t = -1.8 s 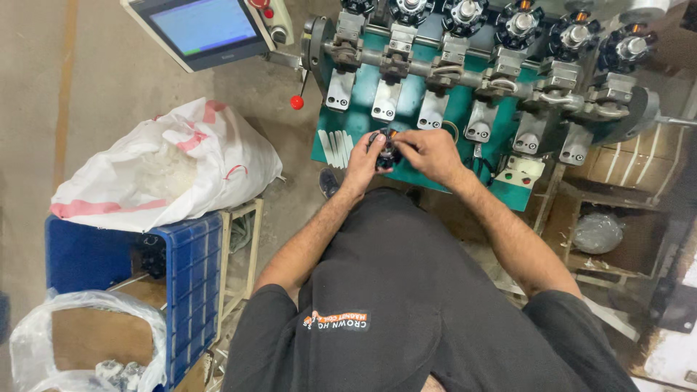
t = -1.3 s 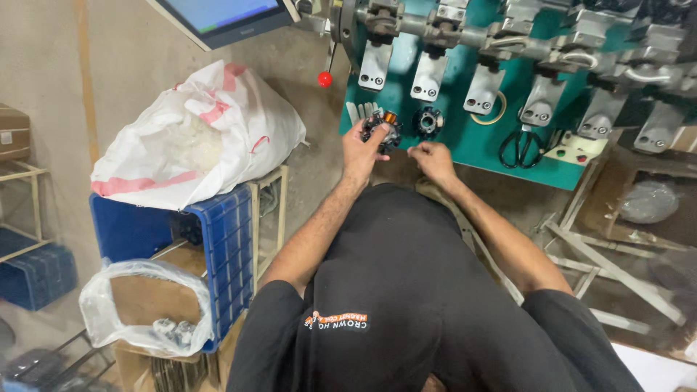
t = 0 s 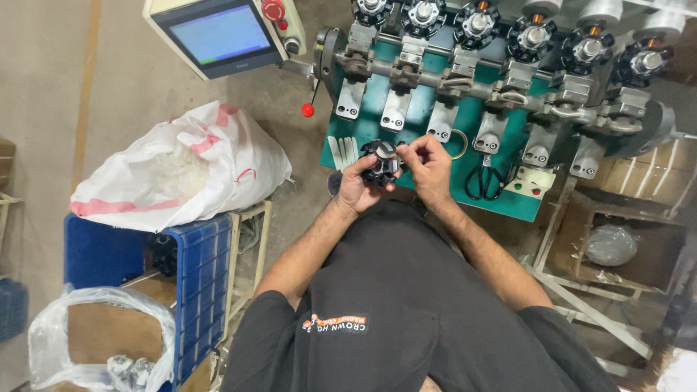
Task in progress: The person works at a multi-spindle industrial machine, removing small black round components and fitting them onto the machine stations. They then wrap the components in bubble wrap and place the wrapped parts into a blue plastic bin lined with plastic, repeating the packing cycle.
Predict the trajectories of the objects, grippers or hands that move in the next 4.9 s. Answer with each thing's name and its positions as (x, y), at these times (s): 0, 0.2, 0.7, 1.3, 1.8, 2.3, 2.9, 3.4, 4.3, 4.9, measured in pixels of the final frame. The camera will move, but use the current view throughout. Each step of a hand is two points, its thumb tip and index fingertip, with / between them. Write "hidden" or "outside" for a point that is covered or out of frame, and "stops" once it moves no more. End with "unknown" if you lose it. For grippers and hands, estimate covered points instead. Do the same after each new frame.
black round stator with copper coil: (379, 162) (387, 158) (381, 194) (402, 169) (492, 265) outside hidden hidden hidden hidden
black round stator: (400, 156) (400, 156) (400, 156) (408, 151) (502, 252) outside hidden hidden hidden hidden
left hand: (373, 156)/(392, 150) (392, 168)/(394, 141) (388, 193)/(388, 187) (411, 150)/(402, 146) (418, 189)/(418, 192) (440, 203)/(437, 204) (379, 196)/(376, 199) (324, 243)/(326, 243) (190, 295)/(191, 293) (123, 352)/(128, 351)
right hand: (404, 148)/(408, 152) (406, 169)/(409, 152) (389, 193)/(393, 191) (405, 143)/(405, 154) (507, 248)/(493, 243) outside (567, 253)/(557, 251) (372, 180)/(373, 183) (239, 205)/(245, 204) (141, 253)/(149, 253)

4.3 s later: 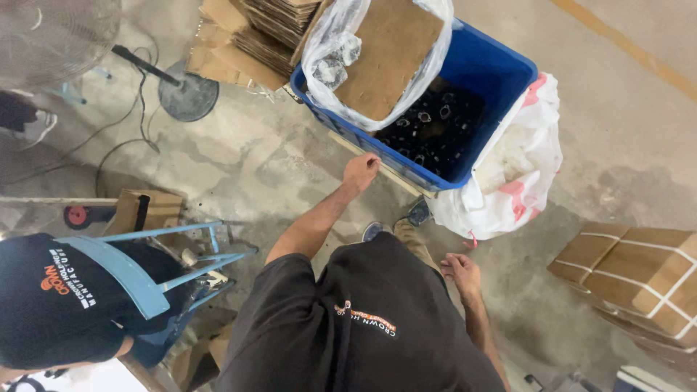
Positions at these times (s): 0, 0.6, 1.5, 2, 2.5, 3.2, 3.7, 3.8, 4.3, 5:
small clear plastic component bag: (347, 50) (347, 50) (364, 48) (421, 111) (435, 143) (422, 137) (438, 144) (444, 155) (447, 161) (439, 166)
small clear plastic component bag: (329, 72) (329, 72) (329, 72) (329, 72) (329, 72) (345, 65) (413, 98) (419, 113) (445, 151) (437, 157)
brown cardboard divider sheet: (390, 57) (390, 57) (390, 57) (390, 57) (390, 57) (390, 57) (390, 57) (390, 57) (380, 59) outside
left hand: (381, 159)/(382, 157) (358, 77)/(355, 78) (359, 59)/(355, 63) (407, 107)/(402, 109) (339, 87)/(335, 90) (333, 72)/(330, 75) (392, 94)/(390, 96) (389, 108)/(386, 106) (336, 118)/(362, 78) outside
right hand: (448, 249)/(444, 249) (451, 131)/(445, 134) (393, 87)/(385, 87) (439, 125)/(437, 130) (446, 130)/(448, 133) (405, 111)/(400, 106) (428, 110)/(419, 112) (439, 121)/(431, 125) (437, 132)/(443, 138) (437, 140)/(438, 151)

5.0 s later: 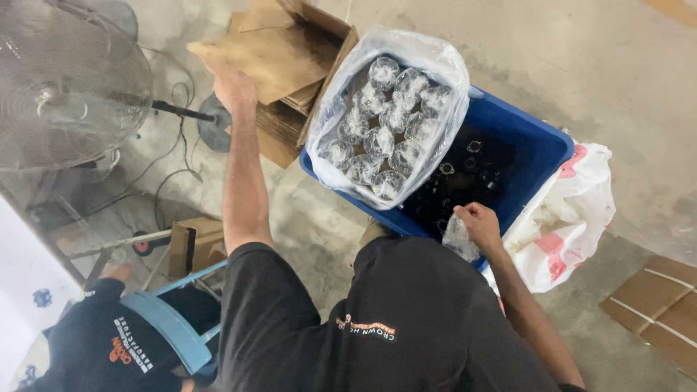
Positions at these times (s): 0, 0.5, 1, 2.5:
brown cardboard divider sheet: (265, 61) (286, 56) stops
left hand: (232, 56)/(194, 37) (286, 61)/(268, 61) (428, 130)/(420, 133) (443, 102)/(444, 102)
right hand: (458, 208)/(460, 216) (465, 213)/(471, 219) (462, 221)/(467, 207) (466, 216)/(469, 215)

